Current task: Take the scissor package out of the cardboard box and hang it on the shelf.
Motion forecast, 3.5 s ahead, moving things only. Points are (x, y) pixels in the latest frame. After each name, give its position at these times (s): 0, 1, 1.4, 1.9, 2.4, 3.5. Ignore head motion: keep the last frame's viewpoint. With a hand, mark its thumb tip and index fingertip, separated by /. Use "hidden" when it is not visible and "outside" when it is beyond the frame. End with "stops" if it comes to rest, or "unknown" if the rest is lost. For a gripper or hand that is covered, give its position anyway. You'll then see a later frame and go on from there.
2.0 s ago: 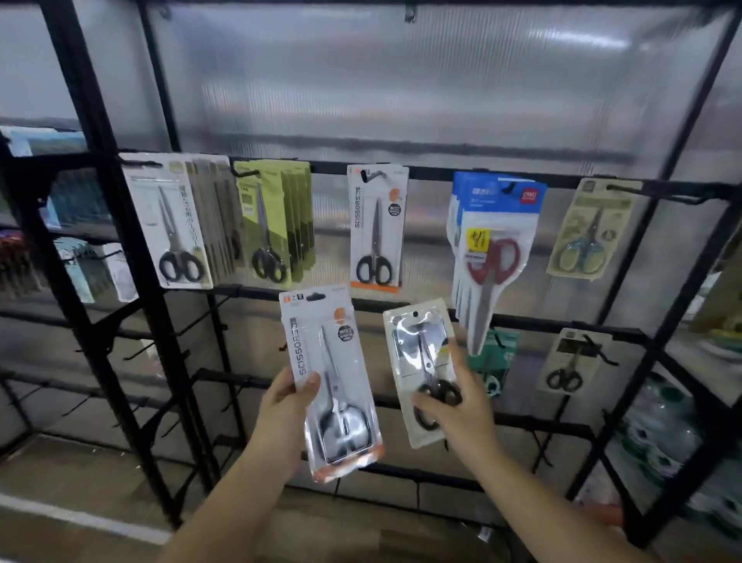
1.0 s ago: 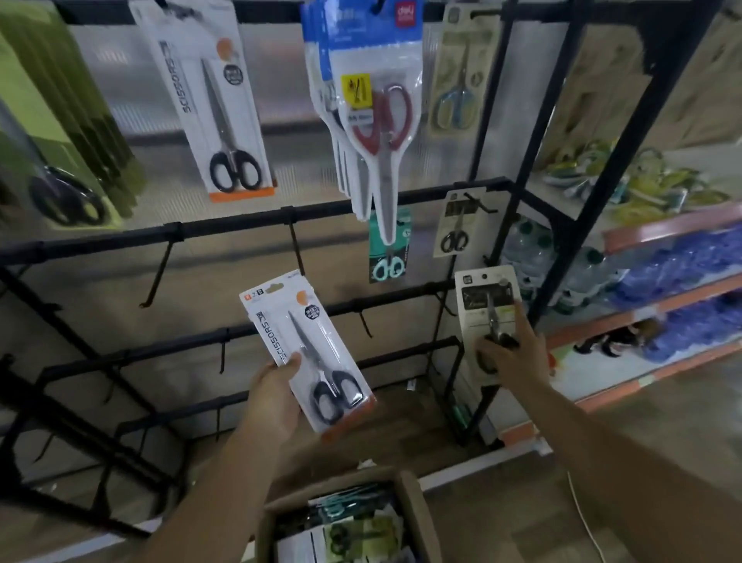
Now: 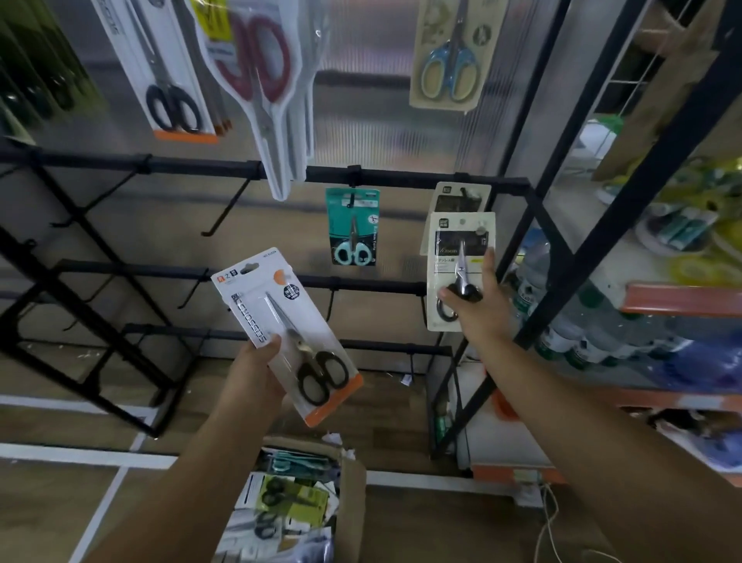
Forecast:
white and orange scissors pack: (288, 335) (295, 327) (227, 273) outside outside (25, 82)
cream pack of small black scissors: (460, 270) (455, 224) stops
left hand: (281, 337)/(293, 319) (289, 329)/(293, 309) (215, 290)/(223, 271) outside outside outside
right hand: (441, 286)/(493, 248) (356, 320)/(353, 318) (273, 314)/(270, 299) (15, 188)/outside (63, 117)/outside (38, 114)/(43, 29)

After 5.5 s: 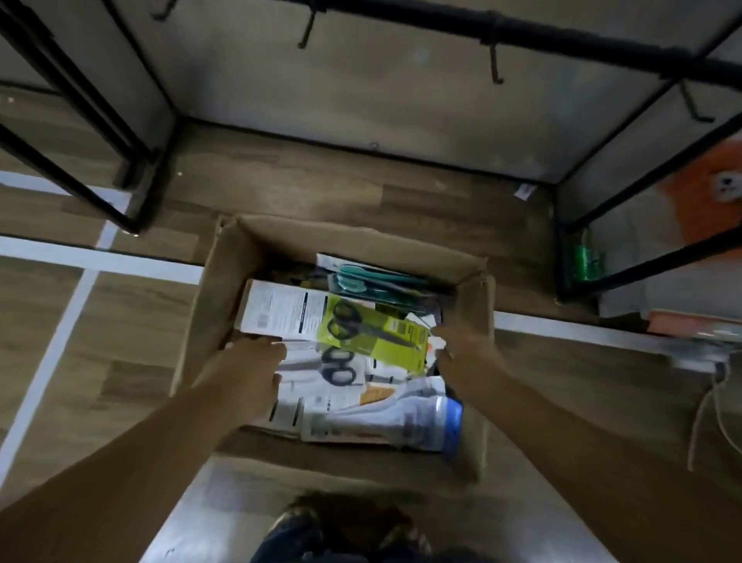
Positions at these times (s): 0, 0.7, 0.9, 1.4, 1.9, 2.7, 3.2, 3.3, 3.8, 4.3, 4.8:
teal scissors pack: (380, 282) (377, 286) (379, 283) (374, 296) hidden hidden hidden hidden hidden hidden hidden
white pack of black scissors: (348, 266) (345, 269) (347, 266) (347, 161) hidden hidden hidden hidden hidden hidden hidden
left hand: (280, 366)/(282, 350) (314, 307)/(299, 298) (308, 315)/(289, 316) (280, 345)/(256, 354) unknown
right hand: (438, 347)/(427, 324) (401, 314)/(398, 280) (399, 296)/(400, 270) (433, 328)/(420, 299) unknown

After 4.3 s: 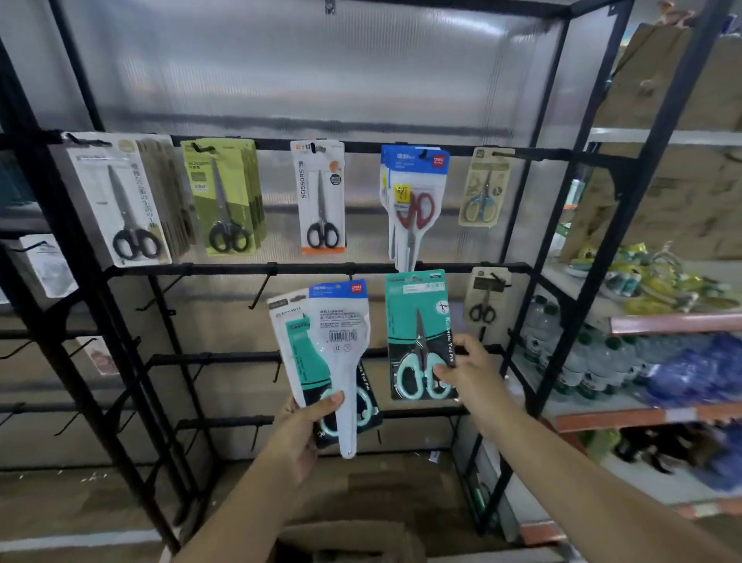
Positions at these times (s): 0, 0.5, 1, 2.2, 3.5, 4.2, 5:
teal scissors pack: (420, 335) (446, 401) (450, 332) (443, 280) stops
blue-topped pack of red scissors: (341, 348) (321, 402) (348, 366) (382, 348) (400, 317) (426, 207) (430, 210)
teal scissors pack: (315, 374) (295, 423) (336, 381) (378, 359) (376, 341) (362, 296) (376, 305)
white pack of black scissors: (288, 337) (271, 387) (310, 357) (351, 339) (332, 303) (325, 254) (334, 261)
left hand: (348, 401)/(340, 378) (323, 452)/(315, 430) (361, 394)/(350, 382) (403, 374)/(387, 363) (395, 361)/(385, 346) (378, 318)/(367, 302) (391, 322)/(378, 308)
right hand: (432, 369)/(437, 345) (460, 422)/(466, 395) (461, 344)/(464, 327) (435, 321)/(431, 316) (397, 331)/(414, 282) (415, 213)/(438, 157) (422, 202)/(444, 155)

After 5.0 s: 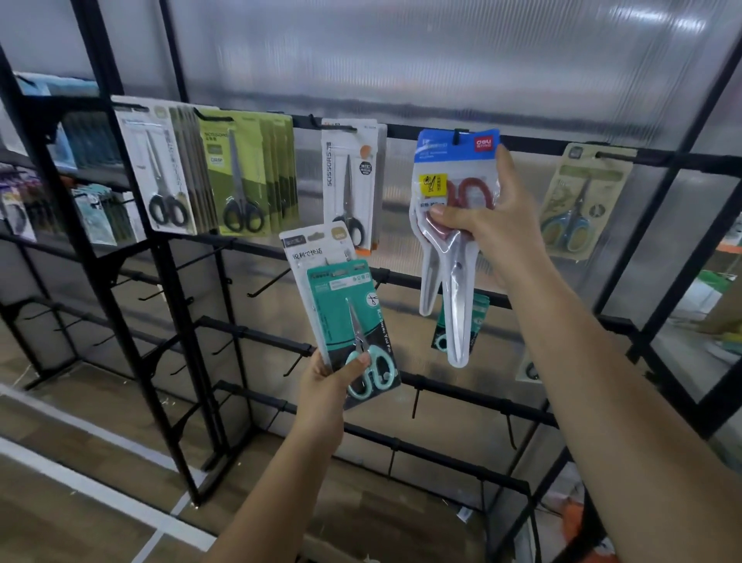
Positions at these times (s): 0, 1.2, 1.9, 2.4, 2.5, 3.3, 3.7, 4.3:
blue-topped pack of red scissors: (457, 221) (444, 210) stops
teal scissors pack: (354, 331) (426, 397) (462, 362) (464, 344) (464, 348) (457, 322) stops
white pack of black scissors: (313, 265) (374, 369) (378, 368) (384, 376) (385, 379) (277, 284) (55, 170) (39, 147)
left hand: (368, 358)/(357, 336) (383, 412)/(388, 396) (376, 408)/(377, 390) (381, 413)/(383, 392) (382, 416)/(385, 396) (281, 338)/(279, 320) (106, 212)/(93, 199) (87, 172)/(71, 130)
right hand: (431, 207)/(487, 144) (447, 414)/(445, 411) (479, 371)/(489, 348) (481, 342)/(478, 344) (473, 347)/(474, 342) (322, 329)/(318, 263) (168, 241)/(141, 172) (166, 213)/(157, 164)

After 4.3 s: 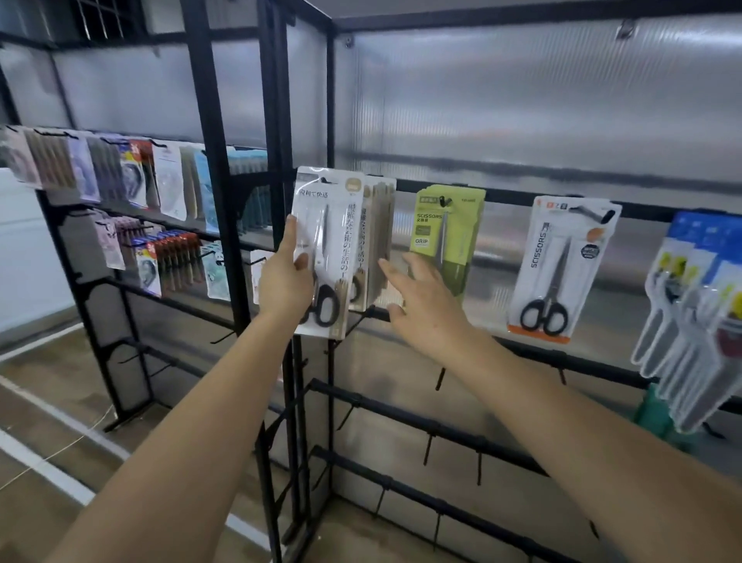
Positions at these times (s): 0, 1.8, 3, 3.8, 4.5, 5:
white pack of black scissors: (326, 253) hidden hidden (344, 246) stops
white and orange scissors pack: hidden outside outside (455, 493) outside outside
left hand: (298, 256)/(286, 213) outside outside (466, 526)/(471, 512) outside outside
right hand: (389, 306)/(379, 251) outside outside outside outside outside

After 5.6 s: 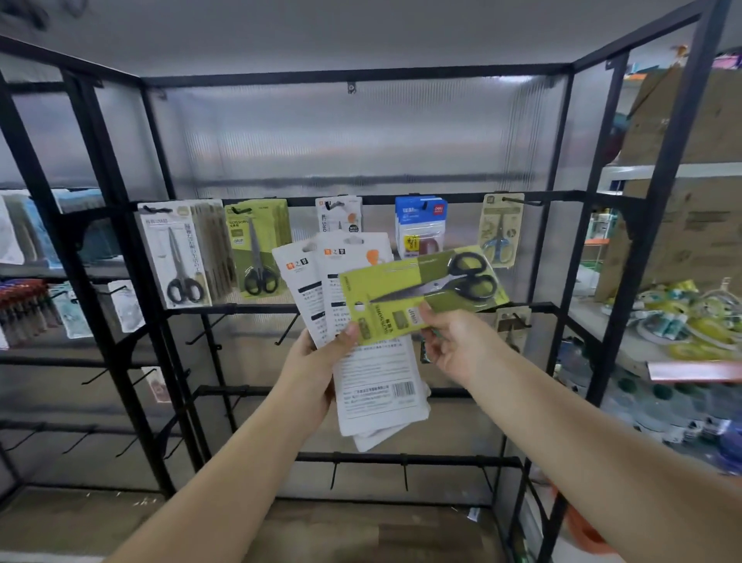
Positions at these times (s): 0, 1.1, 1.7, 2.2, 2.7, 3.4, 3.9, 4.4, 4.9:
lime green scissors pack: (423, 293) (420, 391) (288, 302) (230, 249) (230, 247) (171, 228) stops
white and orange scissors pack: (371, 334) (365, 407) (227, 347) (169, 290) (173, 266) (178, 283) (155, 279) (229, 290) (333, 253)
white and orange scissors pack: (304, 296) (322, 361) (185, 320) (131, 265) (136, 243) (122, 277) (167, 320) (229, 328) (241, 311)
left hand: (362, 330)/(360, 310) (362, 391)/(352, 377) (217, 344)/(218, 333) (159, 283)/(160, 273) (162, 260)/(162, 250) (126, 270)/(167, 272) (148, 286)/(169, 279) (208, 285)/(228, 276) (221, 289)/(239, 281)
right hand: (407, 313)/(412, 313) (435, 422)/(425, 348) (316, 339)/(318, 271) (246, 281)/(268, 218) (237, 266)/(272, 219) (181, 268)/(190, 275) (165, 301)/(167, 280) (224, 308)/(258, 247) (314, 259)/(354, 215)

